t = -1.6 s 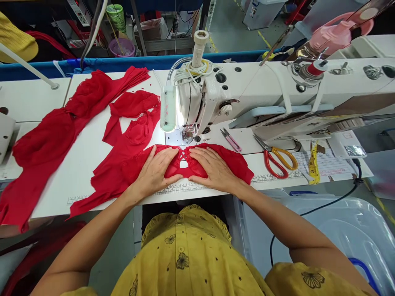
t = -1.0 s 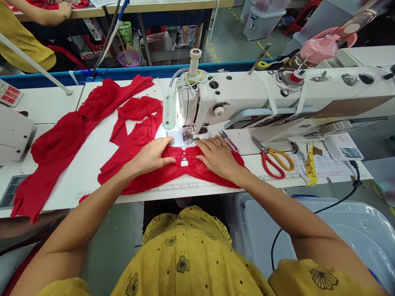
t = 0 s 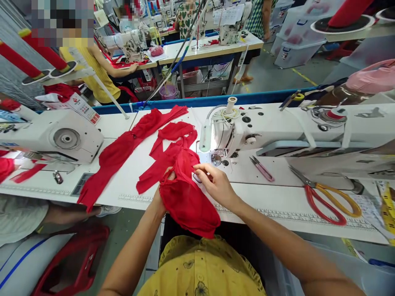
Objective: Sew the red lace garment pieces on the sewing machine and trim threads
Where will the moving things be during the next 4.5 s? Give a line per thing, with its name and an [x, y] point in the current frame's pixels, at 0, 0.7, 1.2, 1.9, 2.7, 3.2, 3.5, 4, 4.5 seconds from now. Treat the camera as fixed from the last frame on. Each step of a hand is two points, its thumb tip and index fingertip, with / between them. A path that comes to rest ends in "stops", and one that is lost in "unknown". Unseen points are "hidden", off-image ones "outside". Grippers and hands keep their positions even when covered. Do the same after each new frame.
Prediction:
red lace garment: [187, 196] [189, 195] [189, 186] [189, 173] [185, 171] stops
pink thread snips: [262, 169] [262, 169] [245, 176] [212, 189] [200, 184] [200, 184] [200, 184] [200, 185] [231, 171]
left hand: [176, 168]/[181, 171] [181, 175]/[181, 169] unknown
right hand: [198, 170]/[193, 170] [189, 164]/[194, 171] [245, 168]/[242, 166] [207, 192]/[211, 199] [197, 186]/[203, 196] [197, 186]/[204, 196] [197, 186]/[203, 196] [201, 187]/[206, 195] [234, 176]/[237, 169]

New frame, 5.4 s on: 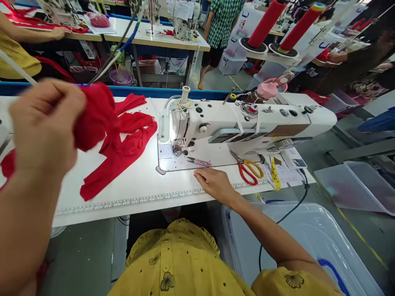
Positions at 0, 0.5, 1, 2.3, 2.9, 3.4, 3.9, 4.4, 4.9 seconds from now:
red lace garment: [96, 115] [139, 170] [136, 176] [141, 166] [141, 167] [142, 167] [145, 169] [143, 164] [141, 164]
thin metal pick: hidden hidden hidden [160, 174] [160, 174] [160, 175] [163, 178] [162, 177] [173, 166]
left hand: [79, 101]/[85, 104] [148, 175]/[147, 177] [145, 179]/[145, 177] [156, 166]/[156, 171] [155, 167]/[156, 172] [155, 167]/[157, 172] [160, 170]/[159, 175] [158, 175]/[160, 175] [159, 178]/[160, 180]
right hand: [198, 174]/[194, 176] [209, 156]/[206, 156] unknown

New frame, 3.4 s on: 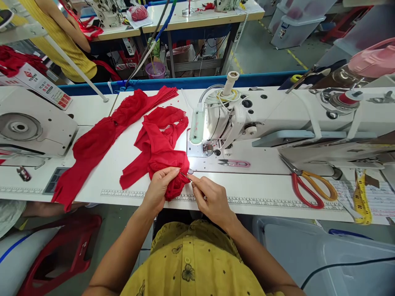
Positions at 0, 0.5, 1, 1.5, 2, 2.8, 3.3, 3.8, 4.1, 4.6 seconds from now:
thin metal pick: [186, 176] [189, 180] [189, 179] [202, 168] [214, 159] [194, 162] [186, 185] stops
left hand: [183, 168]/[184, 172] [187, 172]/[186, 177] [185, 176]/[187, 176] [185, 179]/[186, 181] [178, 183]/[175, 186] [175, 183]/[175, 184] [182, 183]/[180, 180] stops
right hand: [195, 185]/[187, 175] [193, 184]/[189, 186] [193, 184]/[187, 186] [187, 176]/[180, 166] [216, 166]/[210, 165] [183, 162]/[191, 172] [189, 187]/[193, 200] stops

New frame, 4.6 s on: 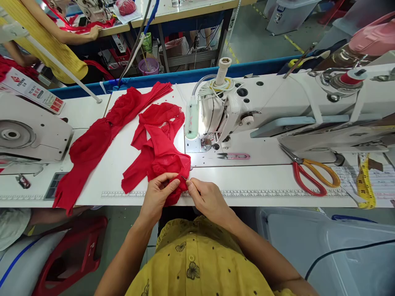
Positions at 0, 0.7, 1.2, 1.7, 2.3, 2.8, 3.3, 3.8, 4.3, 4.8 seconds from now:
thin metal pick: [186, 180] [185, 180] hidden hidden [196, 168] [196, 167] [196, 167] [195, 166] [197, 166] [195, 179]
left hand: [181, 180]/[179, 175] [180, 177]/[180, 177] [185, 181]/[182, 183] [187, 179]/[184, 184] [184, 181]/[180, 178] [187, 183]/[186, 183] [186, 186]/[181, 188] [185, 180]/[184, 182] [179, 181]/[179, 186] [185, 181]/[185, 185]
right hand: [189, 182]/[193, 195] [188, 182]/[189, 195] [186, 182]/[189, 193] [188, 176]/[190, 185] [185, 187]/[189, 177] [187, 174]/[189, 179] [198, 160]/[198, 168] [185, 172]/[194, 180] [189, 171]/[188, 171] [186, 186]/[192, 188]

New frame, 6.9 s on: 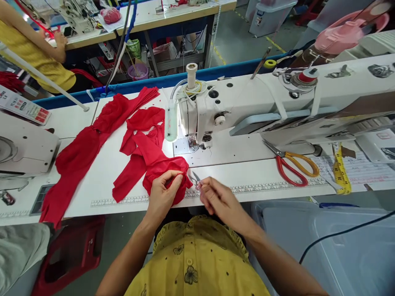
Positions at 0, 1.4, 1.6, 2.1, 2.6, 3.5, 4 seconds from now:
red lace garment: [165, 170] [166, 167] [166, 167] [167, 168] [168, 168] [166, 168] [169, 186]
pink thread snips: [198, 183] [192, 181] [193, 182] [203, 181] [201, 172] [237, 157] [237, 157]
thin metal pick: hidden [206, 185] [208, 183] [209, 176] [210, 169] [208, 171] [207, 172]
left hand: [183, 174]/[185, 177] [184, 177]/[186, 176] [185, 176]/[187, 175] [186, 178]/[187, 178] [185, 177]/[185, 180] [182, 177]/[184, 178] [180, 168]/[195, 173]
right hand: [202, 184]/[202, 192] [192, 184]/[192, 196] [195, 184]/[191, 197] [189, 185]/[198, 186] [190, 176]/[194, 182] [191, 180]/[192, 181] [195, 176]/[194, 179]

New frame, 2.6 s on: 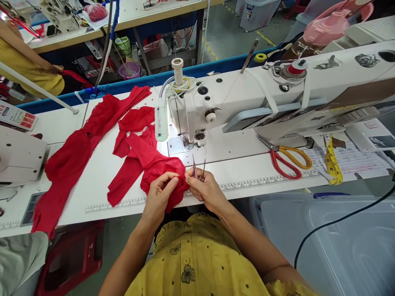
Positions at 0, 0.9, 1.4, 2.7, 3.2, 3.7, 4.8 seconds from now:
red lace garment: [162, 169] [160, 170] [164, 187] [158, 184] [156, 174] [163, 179] [161, 172]
pink thread snips: [196, 171] [232, 154] stops
thin metal pick: [204, 168] [202, 170] [201, 171] [191, 161] [191, 162] [195, 162] hidden
left hand: [179, 177]/[180, 181] [177, 178]/[179, 178] [175, 168]/[190, 172] [171, 166]/[171, 170] [175, 172]/[170, 176] [166, 161]/[171, 163] [179, 151]/[176, 151]
right hand: [185, 177]/[190, 182] [186, 180]/[187, 181] [189, 176]/[189, 179] [178, 164]/[179, 169] [179, 167]/[180, 170] [182, 166]/[183, 170] [187, 161]/[187, 163]

